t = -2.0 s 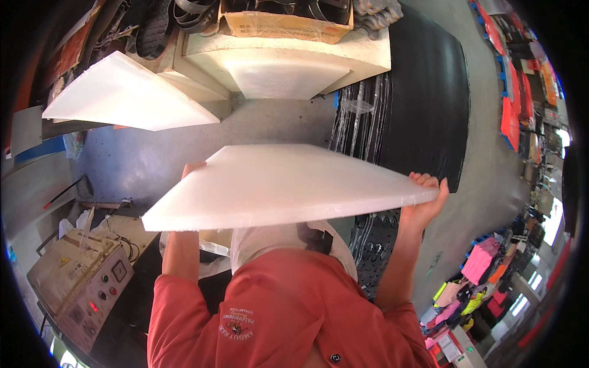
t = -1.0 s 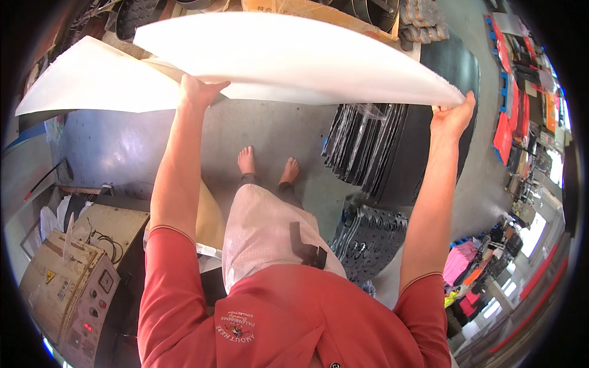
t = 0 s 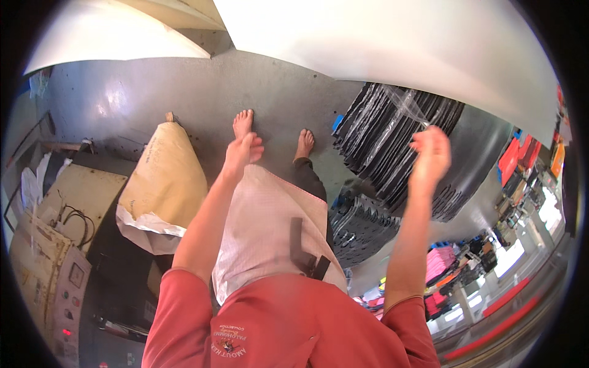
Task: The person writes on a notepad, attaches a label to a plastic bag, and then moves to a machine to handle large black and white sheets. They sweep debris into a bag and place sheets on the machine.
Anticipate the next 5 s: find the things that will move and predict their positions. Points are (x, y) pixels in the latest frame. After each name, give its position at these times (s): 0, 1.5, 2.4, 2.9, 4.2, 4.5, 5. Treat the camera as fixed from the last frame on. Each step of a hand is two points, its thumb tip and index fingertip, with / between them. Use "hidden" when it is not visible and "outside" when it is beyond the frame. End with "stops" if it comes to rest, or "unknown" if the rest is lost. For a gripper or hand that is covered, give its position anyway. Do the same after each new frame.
large black rubber sheet: hidden (178, 340) (177, 343) (167, 343) (164, 354) (166, 363) outside
left hand: (250, 132)/(256, 135) (218, 315)/(216, 308) (186, 336)/(179, 339) (164, 333)/(154, 336) (180, 360)/(177, 364) outside outside
right hand: (430, 134)/(429, 129) (250, 281)/(252, 275) (164, 349)/(159, 344) (157, 363)/(153, 364) (146, 346)/(139, 342) (145, 354)/(138, 348) (147, 359)/(140, 355)

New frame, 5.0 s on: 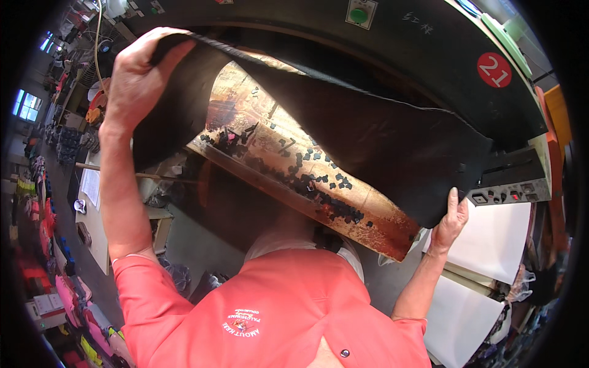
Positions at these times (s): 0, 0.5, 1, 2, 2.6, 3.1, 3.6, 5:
large black rubber sheet: (336, 120) (324, 124) (297, 149) (307, 217) (310, 188) (305, 193) (305, 195) (283, 184)
long black rubber offcut strip: (325, 69) (325, 69) (325, 69) (325, 69) (325, 69) (325, 69) (325, 69) (305, 86)
left hand: (187, 45)/(190, 34) (201, 145)/(199, 141) (159, 129)/(159, 125) (185, 217)/(200, 183) (157, 177)/(169, 160) (165, 181)/(177, 165) (161, 183)/(168, 175) (187, 170)/(190, 153)
right hand: (455, 190)/(454, 177) (424, 179)/(420, 187) (424, 159)/(424, 154) (433, 131)/(432, 139) (393, 159)/(396, 151) (396, 166)/(397, 166) (425, 154)/(427, 159) (424, 180)/(418, 170)

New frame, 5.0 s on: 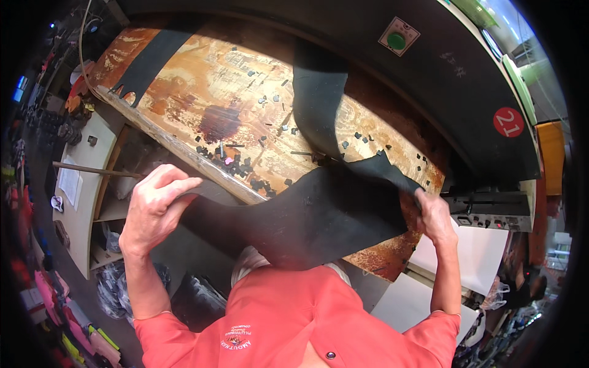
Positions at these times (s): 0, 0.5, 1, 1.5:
large black rubber sheet: (299, 219) (282, 227) (263, 236) (264, 274)
long black rubber offcut strip: (318, 101) (315, 109) (306, 159) (279, 183)
left hand: (191, 200)/(196, 183) (221, 190)/(219, 180) (233, 209)/(230, 203) (203, 256)/(202, 252)
right hand: (425, 212)/(422, 203) (331, 167)/(343, 150) (310, 217)/(286, 200) (337, 276)/(337, 258)

